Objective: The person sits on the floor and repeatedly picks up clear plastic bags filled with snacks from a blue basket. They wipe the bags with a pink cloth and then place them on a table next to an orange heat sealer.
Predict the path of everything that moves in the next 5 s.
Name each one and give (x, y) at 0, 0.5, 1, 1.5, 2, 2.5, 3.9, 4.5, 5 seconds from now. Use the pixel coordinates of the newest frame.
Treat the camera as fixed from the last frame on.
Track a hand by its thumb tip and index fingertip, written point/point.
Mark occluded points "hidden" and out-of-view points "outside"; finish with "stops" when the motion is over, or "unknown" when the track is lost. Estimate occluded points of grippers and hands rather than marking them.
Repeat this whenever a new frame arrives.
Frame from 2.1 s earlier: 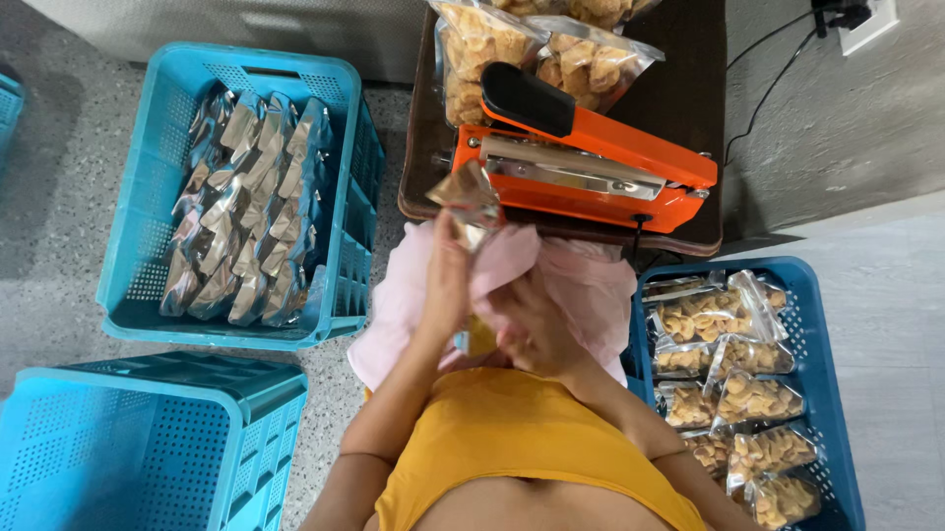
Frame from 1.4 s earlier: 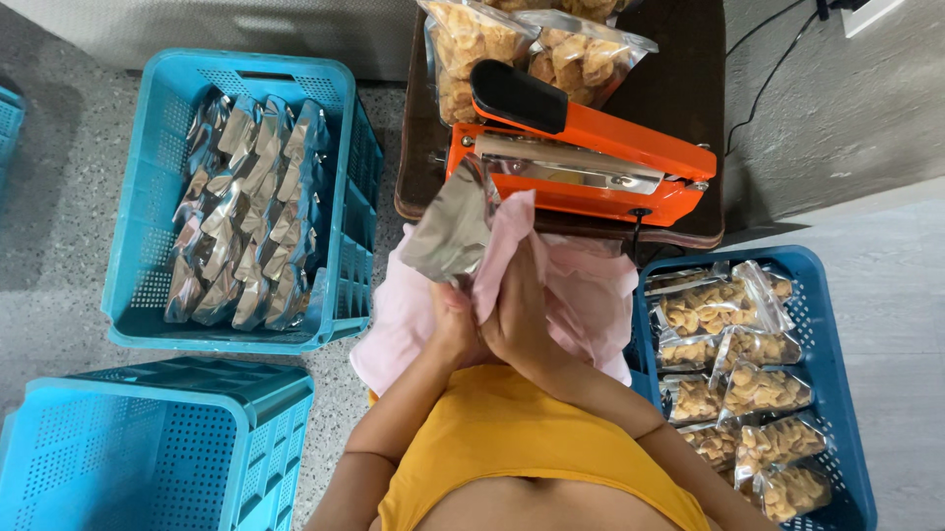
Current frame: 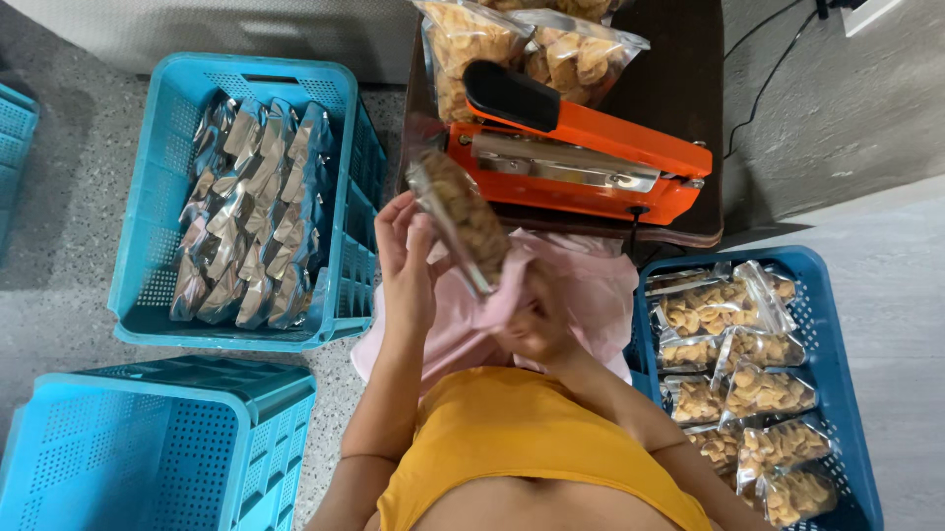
pink cloth: (509, 292) (470, 291) (481, 296) (570, 313) (570, 313) (570, 313) (514, 264) (529, 264) (535, 256)
clear foil-backed snack bag: (461, 218) (418, 225) (478, 229) (603, 221) (804, 42) (700, 73) (658, 54) stops
left hand: (418, 224)/(411, 200) (394, 259)/(388, 234) (490, 296)/(440, 248) (546, 259)/(555, 193) (699, 151)/(720, 99) (682, 103)/(646, 108) (322, 203)/(263, 187) (308, 224)/(290, 219) (281, 204)/(285, 220)
right hand: (478, 331)/(500, 283) (460, 307)/(470, 223) (476, 291)/(513, 219) (595, 310)/(625, 208) (809, 60)/outside (669, 111)/(692, 63) (487, 306)/(502, 304) (556, 252)/(547, 240) (526, 257)/(532, 223)

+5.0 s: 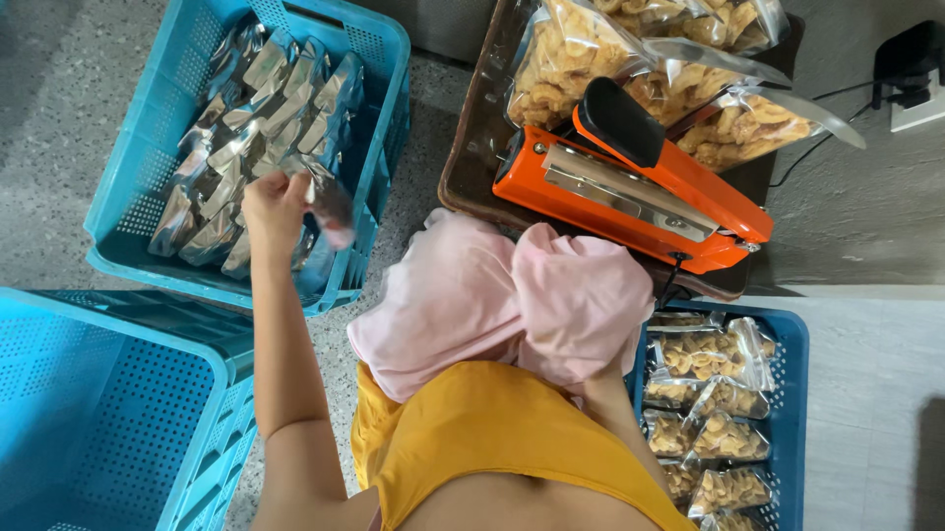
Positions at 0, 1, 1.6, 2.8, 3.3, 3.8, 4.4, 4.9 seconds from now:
pink cloth: (580, 302) (650, 295) (692, 295) (590, 304) (596, 295) (591, 305) (567, 252) (576, 253)
clear foil-backed snack bag: (320, 204) (519, 309) (517, 308) (511, 295) (514, 293) (509, 299) (512, 303) (510, 296)
left hand: (306, 173)/(306, 190) (546, 244)/(514, 214) (546, 251)/(536, 229) (528, 258)/(533, 218) (530, 258)/(531, 217) (537, 258)/(538, 220) (533, 257)/(549, 238) (522, 236)/(533, 236)
right hand: (578, 308)/(591, 272) (673, 369)/(700, 293) (735, 346)/(761, 302) (606, 339)/(613, 331) (594, 309)/(628, 302) (596, 344)/(585, 283) (550, 266)/(552, 249) (560, 273)/(565, 256)

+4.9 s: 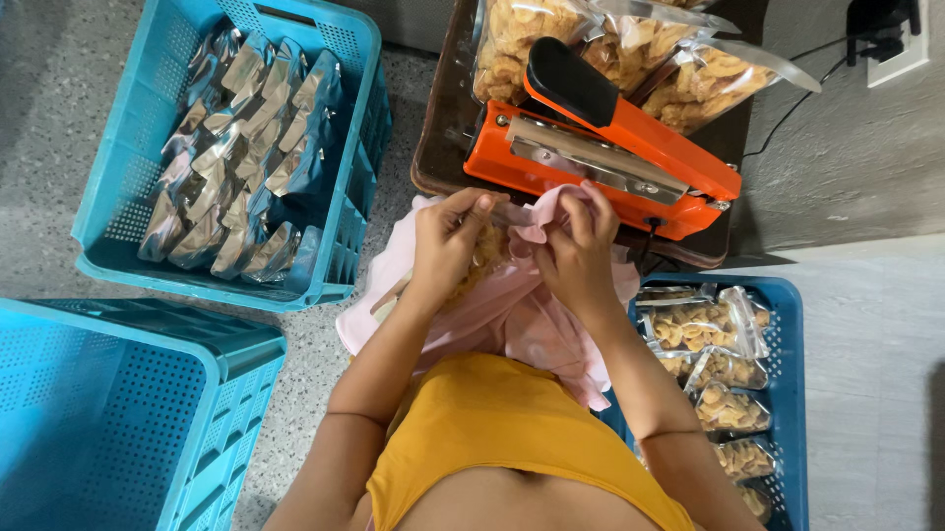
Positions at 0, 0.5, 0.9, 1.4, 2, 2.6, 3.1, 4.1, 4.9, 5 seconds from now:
pink cloth: (552, 221) (551, 222) (567, 234) (509, 239) (530, 237) (566, 226) (531, 219) (504, 272) (482, 315) (504, 298)
clear foil-backed snack bag: (481, 258) (477, 256) (472, 260) (475, 266) (487, 267) (496, 229) (496, 223) (429, 181) (453, 213) (446, 223)
left hand: (492, 200)/(504, 202) (488, 196)/(500, 197) (469, 213)/(480, 197) (475, 220)/(489, 206) (492, 223)/(506, 210) (546, 278)/(511, 193) (522, 278)/(501, 218) (392, 225)/(416, 197) (378, 217)/(420, 179) (387, 241)/(406, 190)
right hand: (537, 240)/(540, 223) (535, 243)/(545, 228) (566, 225)/(563, 204) (512, 232)/(505, 204) (533, 241)/(531, 214) (570, 224)/(549, 237) (524, 230)/(522, 200) (475, 292)/(523, 233) (458, 339)/(461, 269) (480, 299)/(508, 225)

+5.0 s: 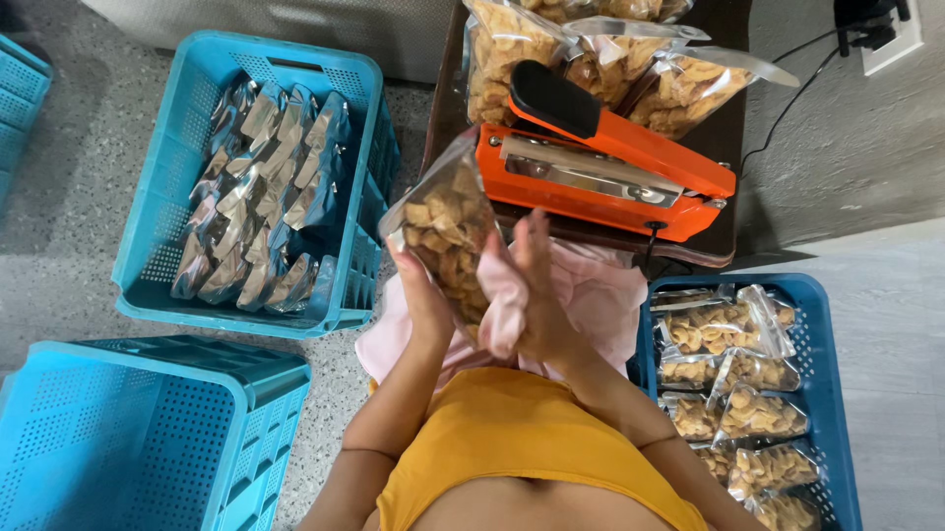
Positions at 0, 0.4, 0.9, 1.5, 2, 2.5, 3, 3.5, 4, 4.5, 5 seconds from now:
pink cloth: (502, 298) (493, 301) (494, 277) (505, 302) (504, 295) (521, 294) (521, 291) (512, 283) (489, 286) (477, 289) (536, 331)
clear foil-backed snack bag: (443, 233) (499, 234) (479, 246) (444, 226) (385, 180) (477, 71) (520, 31) (520, 44) stops
clear foil-backed snack bag: (322, 286) (322, 286) (322, 286) (322, 286) (322, 286) (322, 286) (322, 286) (319, 284) (317, 283) (293, 230) (460, 293)
left hand: (390, 254)/(407, 208) (510, 304)/(469, 234) (468, 281)/(462, 237) (393, 221)/(382, 186) (439, 211)/(351, 176) (503, 113)/(436, 34) (531, 79)/outside (363, 121)/(335, 100) (323, 264)/(320, 260) (281, 225)/(285, 239) (499, 234)/(491, 230)
right hand: (480, 301)/(499, 229) (489, 267)/(522, 207) (475, 292)/(501, 226) (471, 295)/(490, 232) (471, 253)/(497, 202) (489, 262)/(487, 244) (486, 261)/(484, 244) (526, 287)/(501, 250) (527, 257)/(536, 272) (456, 278)/(467, 253) (511, 307)/(511, 280)

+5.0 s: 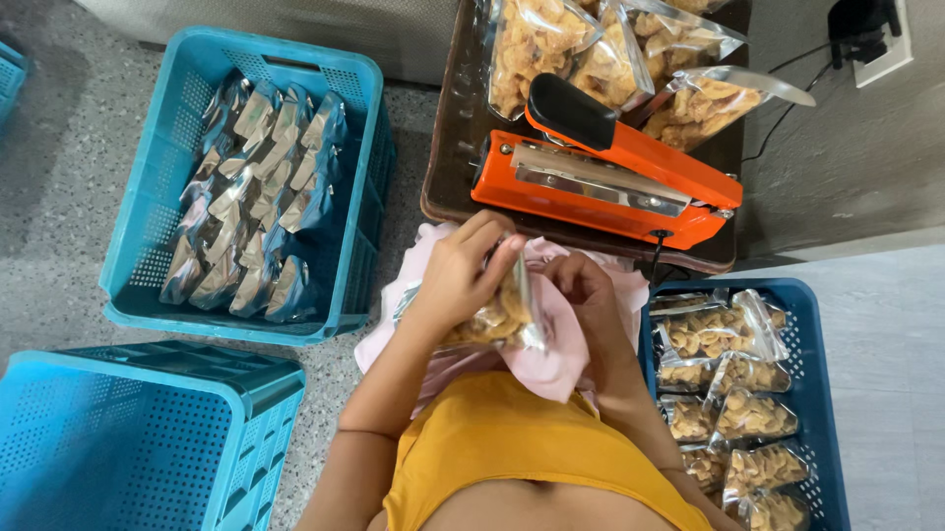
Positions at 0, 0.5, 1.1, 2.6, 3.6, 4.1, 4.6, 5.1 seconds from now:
pink cloth: (549, 339) (604, 284) (560, 230) (579, 260) (538, 247) (553, 275) (555, 261) (542, 242)
clear foil-backed snack bag: (487, 307) (499, 288) (488, 293) (493, 277) (502, 298) (503, 276) (519, 221) (510, 213)
left hand: (519, 244)/(509, 239) (534, 239)/(516, 227) (521, 240)/(526, 225) (491, 246)/(499, 224) (509, 246)/(518, 236) (491, 201)/(488, 195) (531, 259)/(491, 196) (509, 277)/(492, 225)
right hand: (523, 315)/(523, 288) (533, 283)/(540, 244) (536, 248)/(550, 223) (605, 239)/(587, 238) (525, 254)/(529, 231) (550, 259)/(554, 249) (546, 267)/(537, 227) (516, 269)/(538, 227)

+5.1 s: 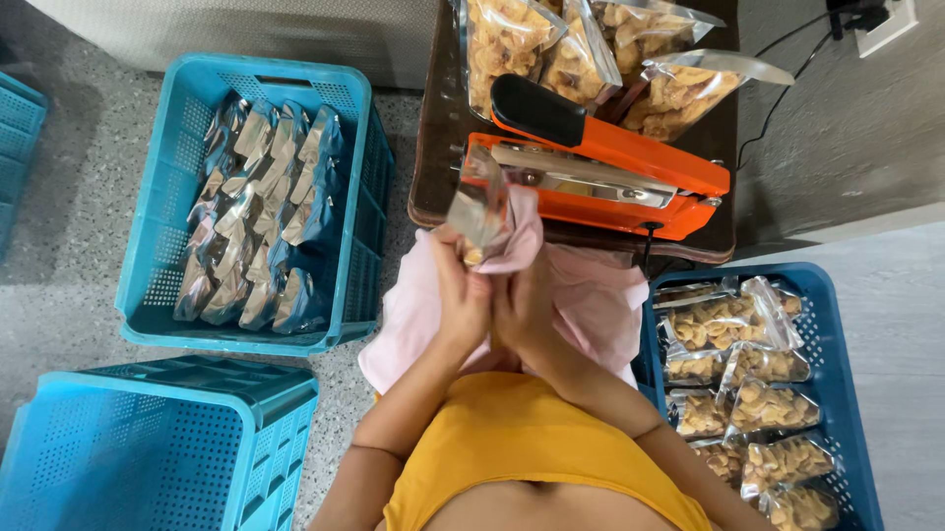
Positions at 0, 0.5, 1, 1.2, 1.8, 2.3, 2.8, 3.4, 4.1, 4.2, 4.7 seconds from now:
pink cloth: (517, 236) (511, 246) (527, 303) (540, 297) (502, 244) (485, 279) (517, 287) (509, 280) (550, 273) stops
clear foil-backed snack bag: (478, 209) (469, 227) (436, 213) (479, 197) (489, 236) (433, 223) (455, 203) (371, 107) (492, 60) stops
left hand: (481, 274)/(468, 223) (482, 297)/(450, 231) (393, 237)/(404, 210) (431, 200)/(408, 167) (438, 287)/(466, 232) (405, 256)/(420, 204) (426, 225)/(412, 199) (424, 135)/(356, 111) (489, 104)/(423, 33) (420, 131)/(361, 86) (324, 271)/(289, 275)
right hand: (492, 265)/(513, 221) (481, 287)/(490, 255) (536, 323)/(516, 252) (518, 307)/(530, 268) (468, 265)/(508, 200) (446, 313)/(487, 241) (493, 307)/(523, 243) (536, 279)/(515, 235) (580, 273)/(575, 230) (568, 271)/(565, 230) (556, 259)/(558, 225)

